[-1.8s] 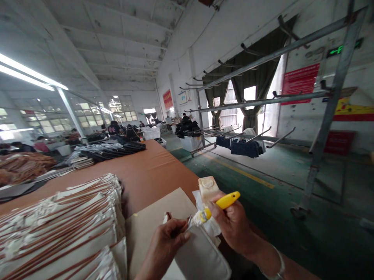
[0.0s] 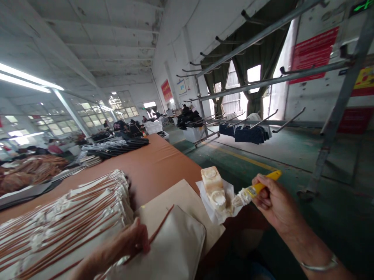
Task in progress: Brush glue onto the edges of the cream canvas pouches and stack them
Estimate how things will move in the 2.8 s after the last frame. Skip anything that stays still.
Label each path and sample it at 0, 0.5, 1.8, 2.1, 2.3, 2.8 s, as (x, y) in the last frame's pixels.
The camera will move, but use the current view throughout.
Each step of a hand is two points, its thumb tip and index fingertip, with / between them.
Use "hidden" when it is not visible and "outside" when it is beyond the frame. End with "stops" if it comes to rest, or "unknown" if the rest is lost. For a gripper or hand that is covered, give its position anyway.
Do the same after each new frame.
yellow-handled glue brush: (255, 189) (241, 201) (213, 199) (214, 203) (220, 192) (219, 197)
cream canvas pouch with brown zipper: (169, 249) (178, 248) (207, 252) (209, 254) (215, 261) (220, 266)
left hand: (139, 216)/(145, 247) (175, 219)/(170, 225) (195, 235)/(195, 237) (196, 239)/(197, 242) (199, 246)/(196, 253) (202, 247)/(192, 253)
right hand: (258, 176)/(263, 187) (238, 187)/(239, 196) (208, 198)/(209, 205) (211, 198)/(212, 206) (217, 186)/(218, 196) (214, 188)/(219, 198)

